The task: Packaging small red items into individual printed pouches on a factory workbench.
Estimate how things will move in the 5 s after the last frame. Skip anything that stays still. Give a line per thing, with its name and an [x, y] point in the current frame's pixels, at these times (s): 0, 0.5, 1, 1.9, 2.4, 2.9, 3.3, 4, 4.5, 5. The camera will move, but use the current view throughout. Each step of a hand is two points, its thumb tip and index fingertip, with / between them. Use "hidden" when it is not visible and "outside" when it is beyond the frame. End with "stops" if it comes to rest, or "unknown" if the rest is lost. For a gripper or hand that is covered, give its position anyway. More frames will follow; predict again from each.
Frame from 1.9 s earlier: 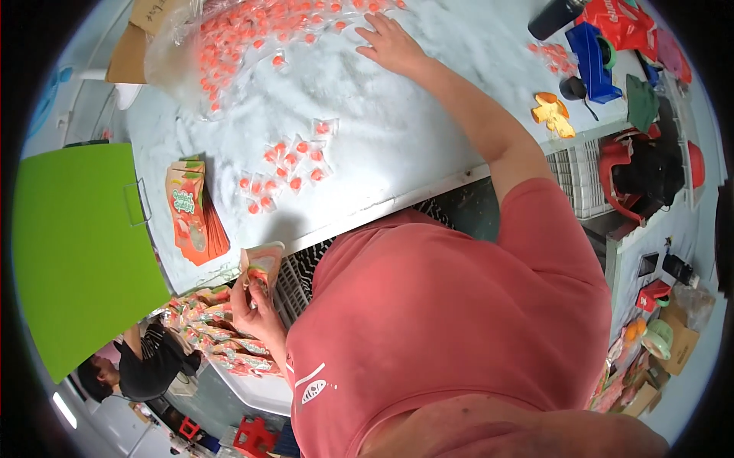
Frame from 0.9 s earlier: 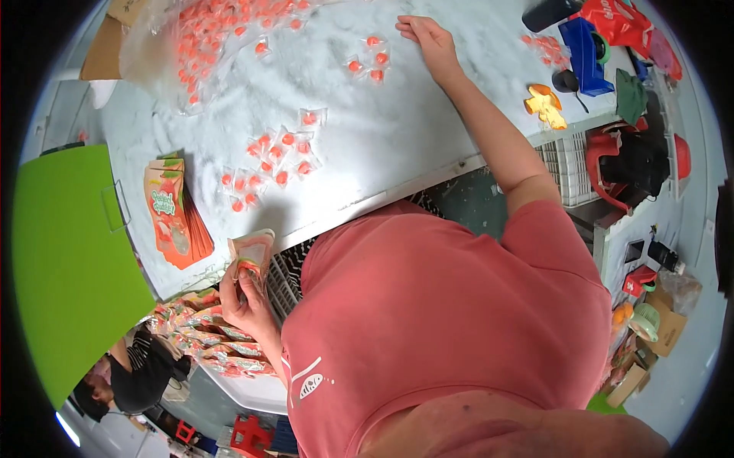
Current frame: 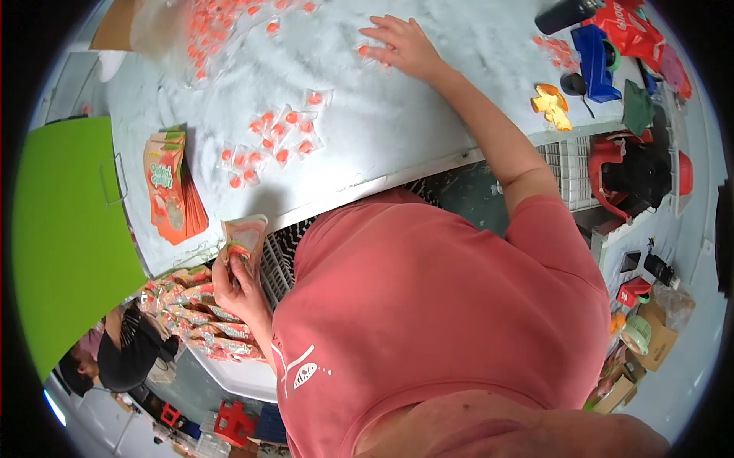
printed Peeled Fudge pouch: [243, 242] [246, 242] [247, 233] [244, 213] [252, 165] [270, 144] [271, 147] [277, 146] [275, 148] [186, 189]
handful of wrapped red candies: [289, 129] [277, 132] [275, 137] [291, 132] [272, 125] [266, 97] [272, 106] [263, 115] hidden hidden
left hand: [231, 255]/[225, 248] [234, 256]/[226, 246] [237, 250]/[227, 239] [234, 231]/[222, 219] [243, 172]/[237, 156] [254, 151]/[248, 136] [256, 149]/[250, 137] [262, 147]/[254, 134] [258, 153]/[251, 144] [181, 217]/[176, 213]
right hand: [372, 51]/[367, 32] [299, 160]/[271, 114] [284, 158]/[253, 132] [287, 138]/[287, 129] [261, 136]/[261, 126] [246, 77]/[253, 89] [255, 81]/[265, 86] [277, 102]/[253, 99] [293, 117]/[272, 82] [317, 169]/[293, 123]

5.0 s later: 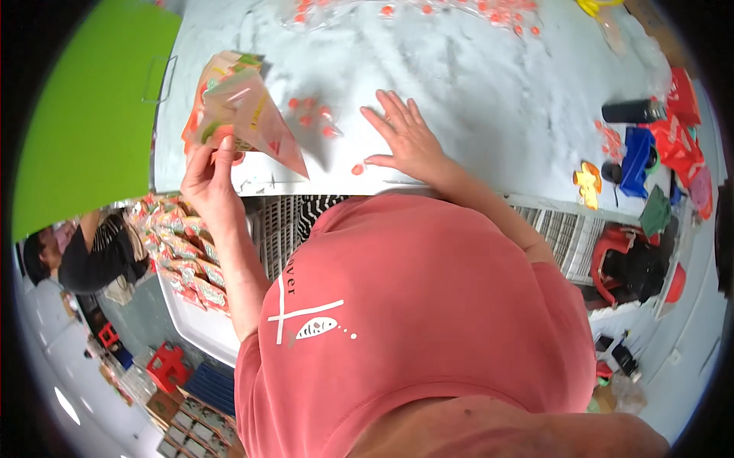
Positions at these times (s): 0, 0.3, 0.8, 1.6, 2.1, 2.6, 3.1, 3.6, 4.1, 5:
printed Peeled Fudge pouch: [250, 117] [209, 170] [230, 165] [316, 129] [340, 113] [344, 113] [304, 107] [335, 132] [336, 146] [356, 153]
handful of wrapped red candies: [312, 116] [298, 111] [322, 131] [326, 86] hidden hidden hidden hidden hidden hidden
left hand: [231, 142]/[228, 135] [200, 193]/[196, 188] [225, 187]/[218, 184] [300, 124]/[294, 110] [322, 109]/[316, 93] [326, 109]/[322, 98] [287, 128]/[283, 114] [317, 134]/[314, 118] [310, 125]/[322, 119] [335, 132]/[352, 125]
right hand: [371, 156]/[370, 106] [317, 158]/[293, 117] [336, 162]/[315, 132] [332, 97]/[322, 75] [329, 24]/[321, 23] [365, 60]/[344, 54] [411, 70]/[405, 59] [359, 122]/[352, 111] [370, 153]/[354, 137] [366, 171]/[359, 151]

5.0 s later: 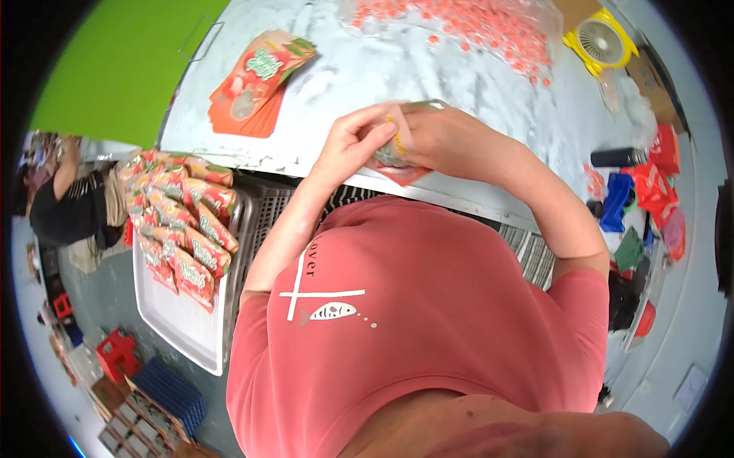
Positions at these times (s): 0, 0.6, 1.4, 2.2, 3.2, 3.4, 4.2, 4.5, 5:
printed Peeled Fudge pouch: [401, 143] [395, 148] [392, 129] [411, 138] [411, 145] [413, 142] [403, 131] [407, 132] [416, 127]
left hand: [389, 119]/[401, 119] [408, 132]/[418, 123] [350, 108]/[365, 120] [385, 106]/[392, 105] [405, 121]/[404, 119] [406, 119]/[405, 116] [396, 106]/[394, 94] [384, 108]/[382, 94] [363, 100]/[371, 98]
right hand: [407, 160]/[405, 141] [419, 179]/[397, 157] [432, 129]/[426, 103] [441, 118]/[439, 98] [421, 124]/[418, 118] [425, 122]/[420, 116] [426, 112]/[421, 109] [434, 105]/[424, 106] [449, 91]/[436, 88]

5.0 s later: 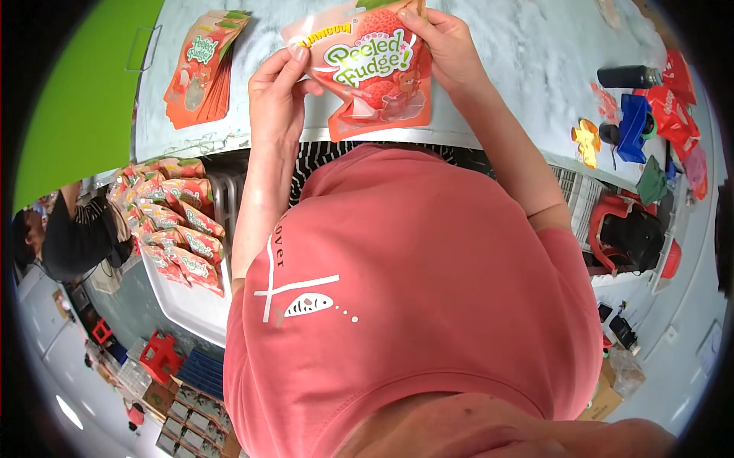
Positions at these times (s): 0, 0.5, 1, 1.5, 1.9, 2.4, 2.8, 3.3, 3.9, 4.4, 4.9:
printed Peeled Fudge pouch: [372, 66] [386, 42] [363, 41] [320, 61] [240, 156] [185, 279] [154, 258] [151, 249] [141, 229] [141, 223] [141, 220]
left hand: [298, 53]/[309, 48] [335, 79]/[338, 73] [313, 71]/[315, 70] [279, 93]/[286, 89] [223, 201]/[226, 193] [181, 303]/[182, 298] [170, 267]/[169, 268] [170, 262]/[162, 261] [158, 240]/[154, 237] [153, 232]/[151, 233] [159, 228]/[148, 235]
right hand: [403, 18]/[389, 17] outside [417, 39]/[410, 32] [377, 59]/[371, 51] [313, 104]/[308, 106] [329, 113]/[324, 114] [336, 113]/[332, 114] unknown

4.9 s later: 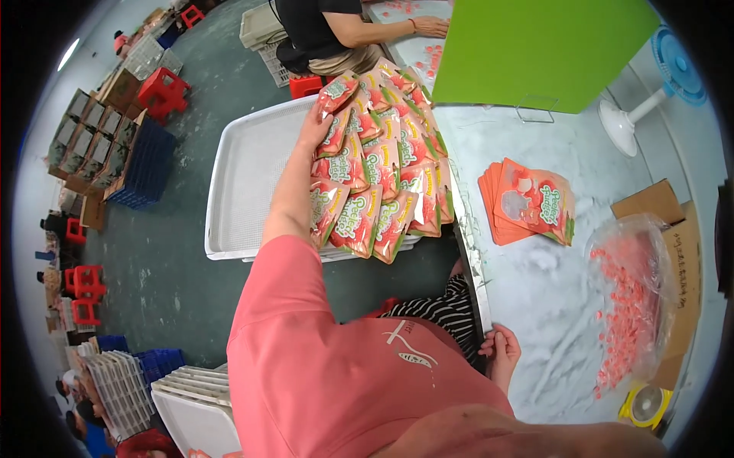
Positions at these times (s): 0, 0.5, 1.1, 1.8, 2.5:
printed Peeled Fudge pouch: [336, 93] [318, 96] stops
left hand: [326, 117]/[316, 99] [289, 152]/[284, 143] [308, 145]/[301, 136] [307, 169]/[300, 159] [308, 163]/[316, 153]
right hand: [499, 331]/[495, 323] [498, 332]/[493, 324] [495, 335]/[490, 327] [497, 333]/[492, 325] [571, 244]/[571, 238]

